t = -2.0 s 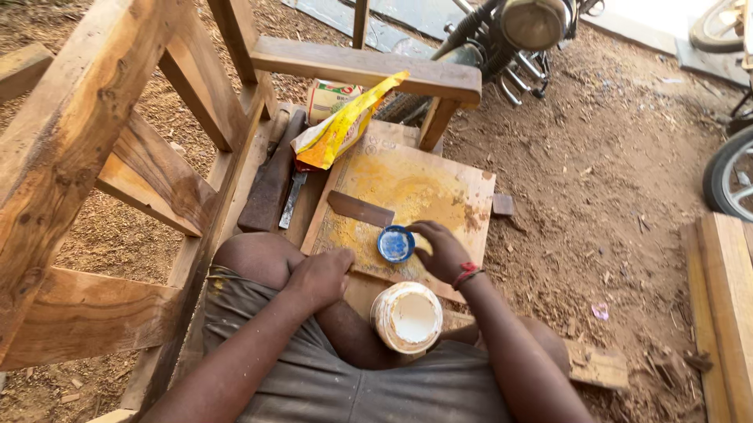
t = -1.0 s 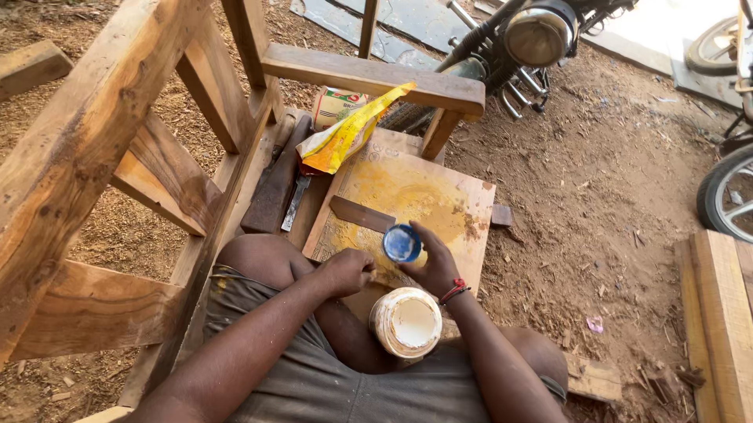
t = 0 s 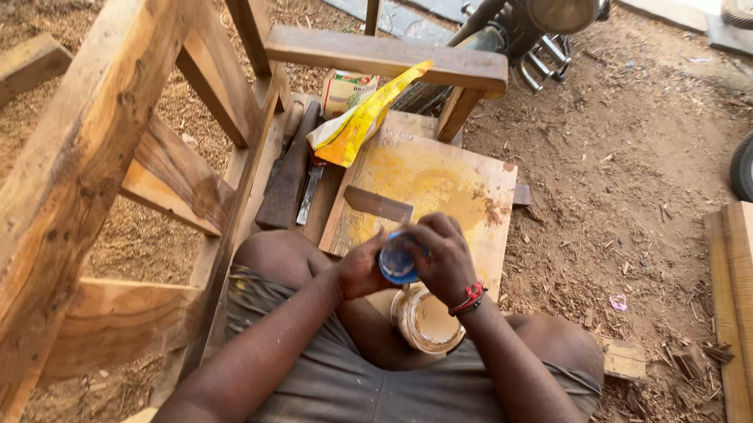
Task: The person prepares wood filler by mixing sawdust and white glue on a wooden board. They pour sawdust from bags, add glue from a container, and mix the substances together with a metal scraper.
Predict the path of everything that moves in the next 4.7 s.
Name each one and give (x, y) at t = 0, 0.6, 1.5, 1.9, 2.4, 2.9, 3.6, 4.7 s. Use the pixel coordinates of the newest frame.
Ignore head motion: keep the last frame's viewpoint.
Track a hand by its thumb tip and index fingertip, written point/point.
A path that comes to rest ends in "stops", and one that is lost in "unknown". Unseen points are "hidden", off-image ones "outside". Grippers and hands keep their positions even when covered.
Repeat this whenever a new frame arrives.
blue plastic lid: (399, 257) (400, 258) (397, 242) (402, 241) (395, 244) stops
right hand: (411, 246)/(407, 229) (414, 248)/(412, 243) (386, 261)/(388, 250) (386, 263)/(390, 261) (398, 255)/(403, 254) (404, 261)/(419, 266) (401, 267)/(399, 265) (390, 266)/(400, 265)

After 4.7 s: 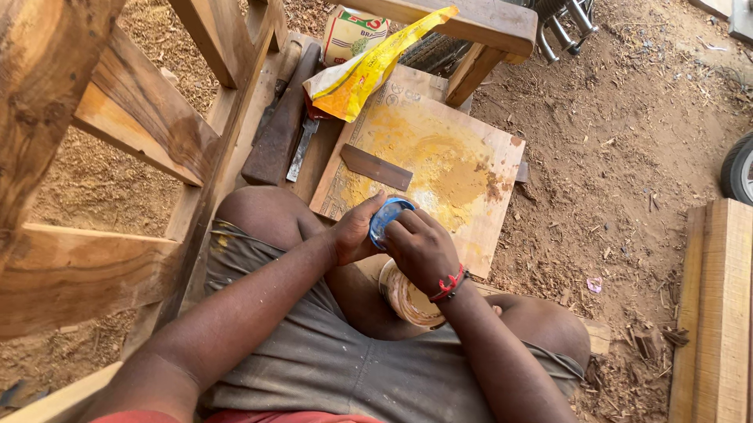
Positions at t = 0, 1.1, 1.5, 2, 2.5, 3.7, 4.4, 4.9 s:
blue plastic lid: (389, 220) (385, 220) (386, 218) (328, 161) (318, 154) (275, 125) (293, 112) (290, 132)
left hand: (381, 188)/(414, 204) (381, 193)/(410, 206) (374, 183)/(405, 199) (291, 128)/(336, 140) (296, 115)/(325, 137) (247, 85)/(247, 110) (284, 109)/(250, 89) (361, 183)/(367, 155)
right hand: (383, 239)/(395, 240) (384, 249)/(379, 244) (389, 235)/(392, 232) (536, 231)/(548, 233) (481, 232)/(497, 235) (475, 236)/(467, 229) (457, 237)/(458, 237) (447, 251)/(441, 245)

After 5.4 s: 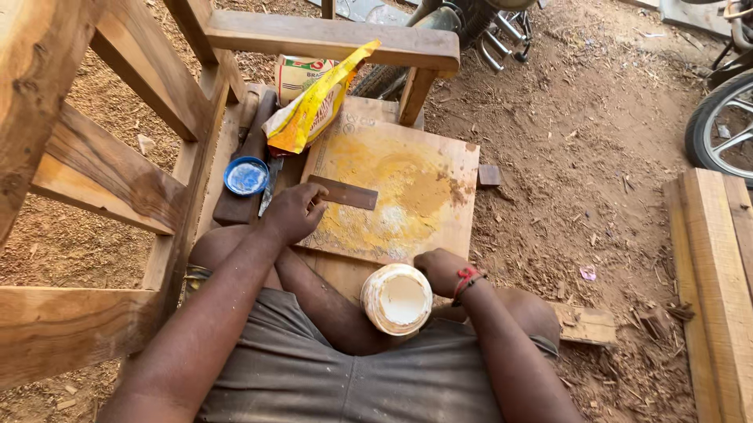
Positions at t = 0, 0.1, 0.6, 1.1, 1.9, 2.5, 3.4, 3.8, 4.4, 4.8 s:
cream powder packet with red and green print: (302, 78) (302, 78) (302, 78) (302, 78) (302, 78) (302, 78) (310, 98) (301, 90) (247, 78) (330, 218)
left hand: (325, 204)/(324, 190) (325, 206)/(322, 193) (326, 210)/(325, 199) (329, 211)/(327, 199) (333, 209)/(331, 204) (353, 258)/(370, 251) (310, 116)/(284, 111) (280, 91)/(275, 91) (203, 62)/(206, 74) (304, 182)/(303, 198)
right hand: (421, 271)/(421, 271) (425, 261)/(416, 247) (432, 262)/(420, 249) (419, 246)/(423, 248) (428, 237)/(445, 237) (309, 186)/(307, 163) (508, 219)/(501, 218) (465, 204)/(460, 201) (464, 189)/(462, 185) (402, 213)/(412, 166)

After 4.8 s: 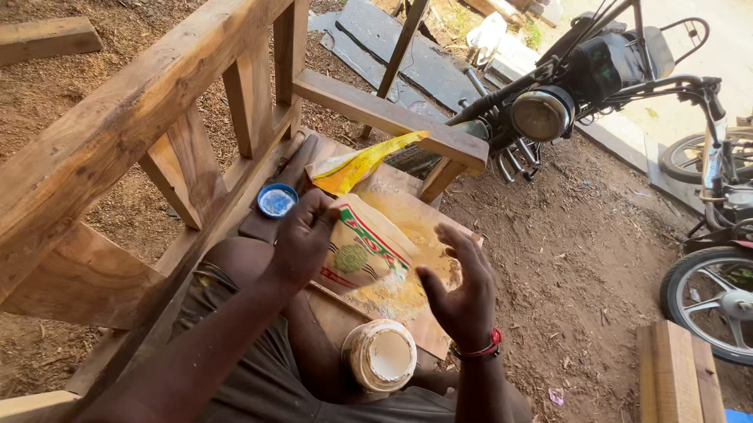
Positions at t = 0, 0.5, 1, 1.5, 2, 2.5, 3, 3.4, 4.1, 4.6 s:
rusty flat metal scraper: (368, 230) (368, 230) (365, 255) (349, 276) (320, 274) stops
cream powder packet with red and green print: (362, 248) (418, 265) (470, 282) (444, 265) (425, 219) (414, 205) (414, 213) stops
left hand: (342, 208)/(335, 221) (403, 235)/(400, 234) (342, 255)/(356, 249) (335, 286)/(341, 271) (397, 228)/(415, 232) (389, 221)/(391, 199) (392, 232)/(396, 206) (391, 235)/(396, 210) stops
right hand: (418, 268)/(441, 232) (438, 267)/(449, 274) (483, 271)/(488, 262) (463, 256)/(469, 263) (450, 226)/(454, 230) (447, 238)/(450, 232) (440, 254)/(443, 253) (440, 256)/(444, 257) (440, 265)/(441, 262) (436, 265)/(439, 261)

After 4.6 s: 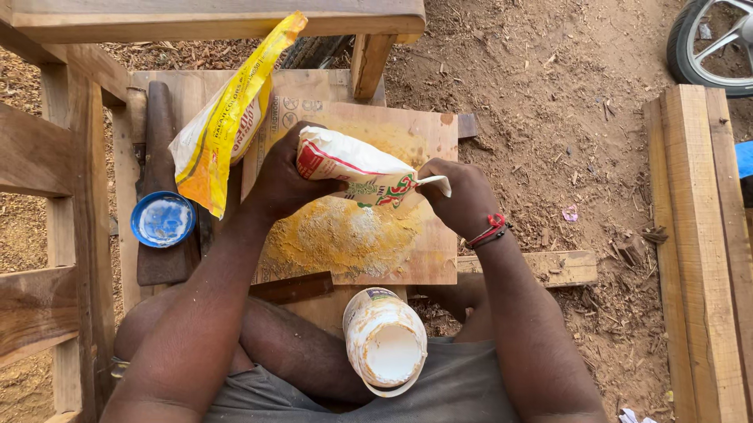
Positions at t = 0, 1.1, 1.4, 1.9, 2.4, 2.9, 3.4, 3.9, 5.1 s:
left hand: (347, 187)/(332, 142) (346, 193)/(328, 148) (346, 194)/(328, 147) (348, 199)/(326, 152) (347, 194)/(324, 151) (347, 190)/(324, 148) (345, 188)/(321, 145) (338, 175)/(313, 134) (343, 178)/(310, 141)

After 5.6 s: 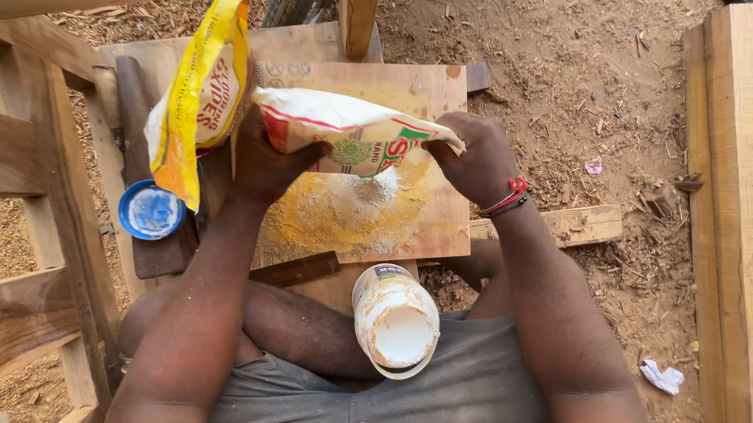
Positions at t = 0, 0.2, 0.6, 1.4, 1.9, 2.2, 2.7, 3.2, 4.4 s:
cream powder packet with red and green print: (351, 133) (353, 131) (351, 130) (352, 135) (357, 133) (349, 124) (335, 133) (339, 130) (353, 129)
left hand: (328, 148)/(301, 112) (332, 150)/(302, 108) (330, 154)/(298, 111) (332, 154)/(298, 103) (331, 146)/(300, 94) (318, 140)/(289, 99) (299, 138)/(280, 104) (320, 155)/(295, 114) (318, 141)/(297, 90)
right hand: (424, 141)/(429, 134) (423, 144)/(428, 137) (416, 149)/(421, 141) (419, 149)/(428, 146) (409, 144)/(416, 131) (415, 149)/(425, 137) (406, 145)/(411, 134) (394, 151)/(397, 145) (368, 140)/(377, 130)

